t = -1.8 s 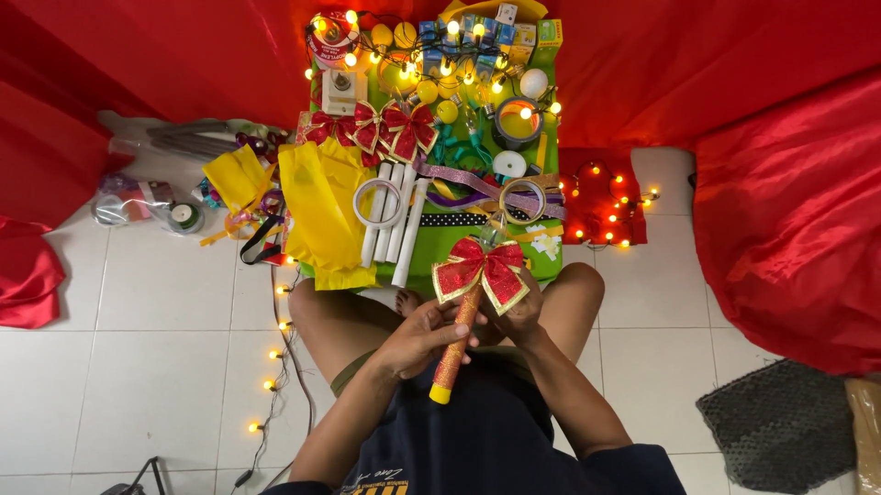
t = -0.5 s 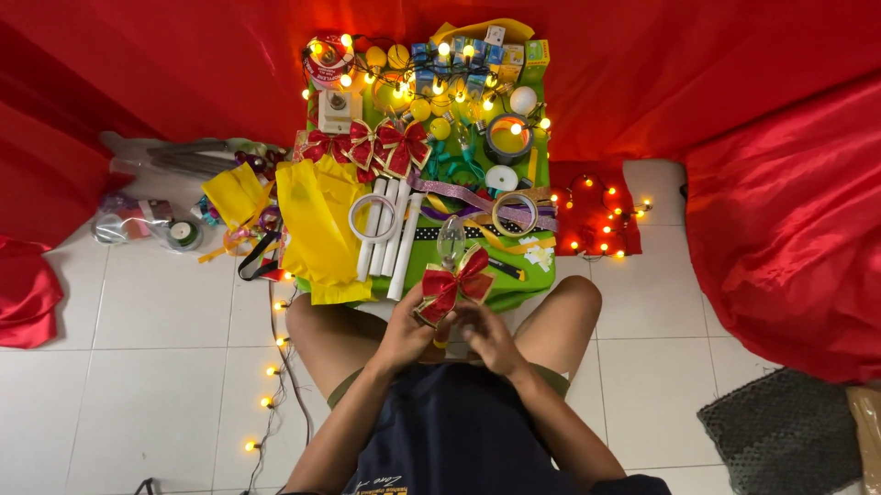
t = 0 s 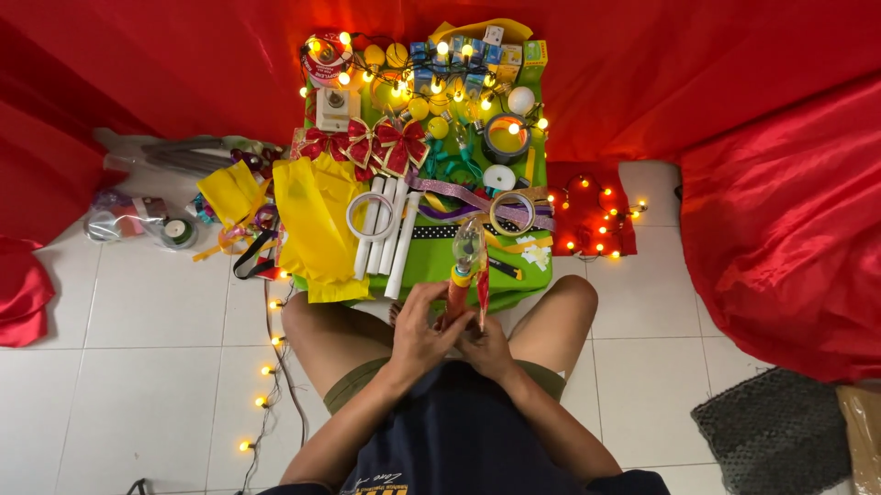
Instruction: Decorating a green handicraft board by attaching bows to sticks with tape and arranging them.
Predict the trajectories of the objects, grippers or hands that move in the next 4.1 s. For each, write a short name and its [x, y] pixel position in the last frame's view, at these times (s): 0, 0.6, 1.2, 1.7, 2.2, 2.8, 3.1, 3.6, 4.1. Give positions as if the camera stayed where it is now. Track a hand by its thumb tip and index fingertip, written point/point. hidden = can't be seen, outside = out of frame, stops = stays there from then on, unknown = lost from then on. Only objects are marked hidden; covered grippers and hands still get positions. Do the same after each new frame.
orange candle stick with red bow and clear bulb: [461, 282] [447, 290] [440, 295] [438, 311] [438, 281] [442, 281] [399, 207] [375, 79] [383, 60]
left hand: [472, 312]/[450, 282] [450, 287]/[433, 269] [445, 292]/[430, 270] [439, 297]/[439, 277] [430, 298]/[437, 286] [454, 313]/[452, 303] [417, 239]/[417, 246] [398, 101]/[389, 102] [396, 75]/[385, 76]
right hand: [441, 336]/[441, 321] [441, 340]/[443, 326] [433, 342]/[439, 320] [445, 363]/[437, 352] [444, 330]/[446, 308] [449, 328]/[458, 298] [557, 276]/[578, 263] [572, 284]/[595, 270] [569, 285]/[586, 275]

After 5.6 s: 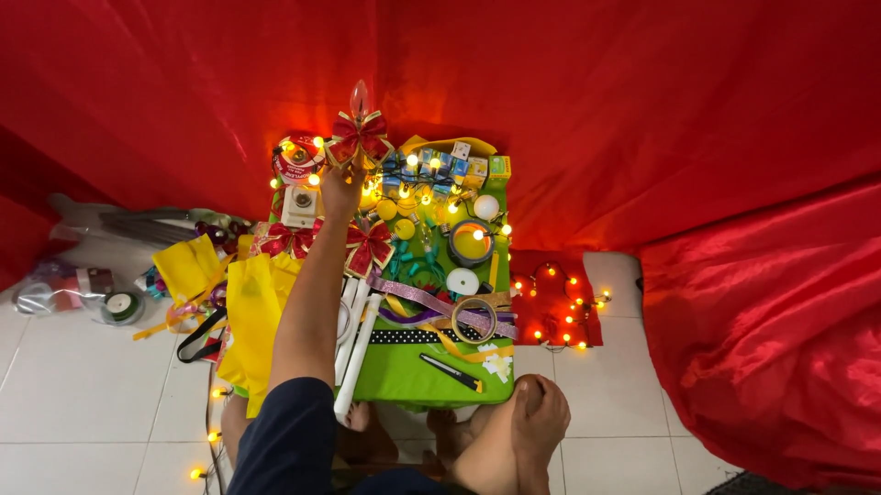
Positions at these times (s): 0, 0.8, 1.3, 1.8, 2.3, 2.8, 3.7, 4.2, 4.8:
left hand: [363, 171]/[350, 174] [356, 171]/[346, 180] [385, 413]/[412, 382] [313, 475]/[354, 463] [302, 446]/[340, 436] [281, 445]/[323, 432] [349, 445]/[369, 436] [363, 447]/[376, 438] [327, 455]/[350, 441]
right hand: [522, 389]/[538, 380] [524, 388]/[538, 381] [531, 390]/[548, 379] [445, 413]/[463, 391] [399, 359]/[404, 347] [414, 358]/[417, 350] [409, 376]/[416, 353] [410, 373]/[413, 353] [395, 370]/[395, 357]

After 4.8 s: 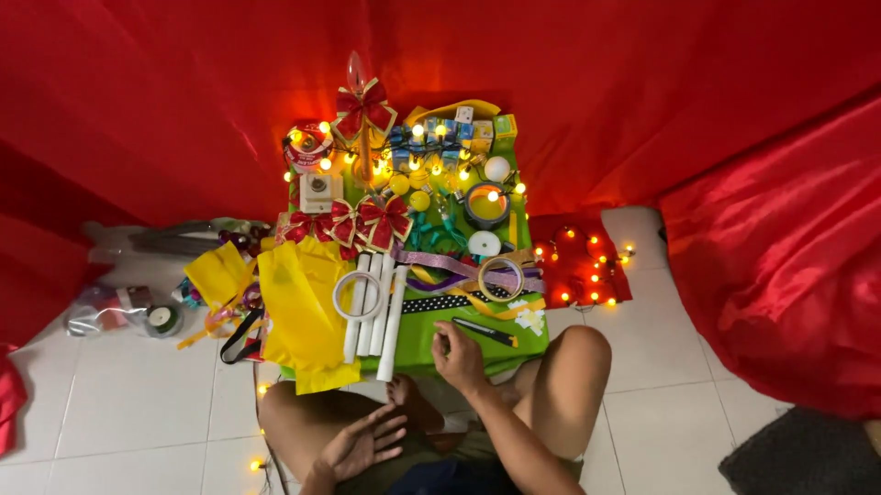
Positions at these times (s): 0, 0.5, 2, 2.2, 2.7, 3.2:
white tube stick: [392, 323] [392, 323] [413, 346] [416, 353] [411, 353] [407, 327]
left hand: [373, 418]/[395, 407] [361, 426]/[373, 389] [374, 391]/[396, 388] [375, 391]/[395, 388] [413, 371]/[429, 344] [421, 340]/[422, 323]
right hand: [438, 338]/[438, 324] [426, 330]/[425, 320] [423, 406]/[416, 389] [438, 419]/[427, 401] [430, 427]/[420, 412] [510, 272]/[514, 266]

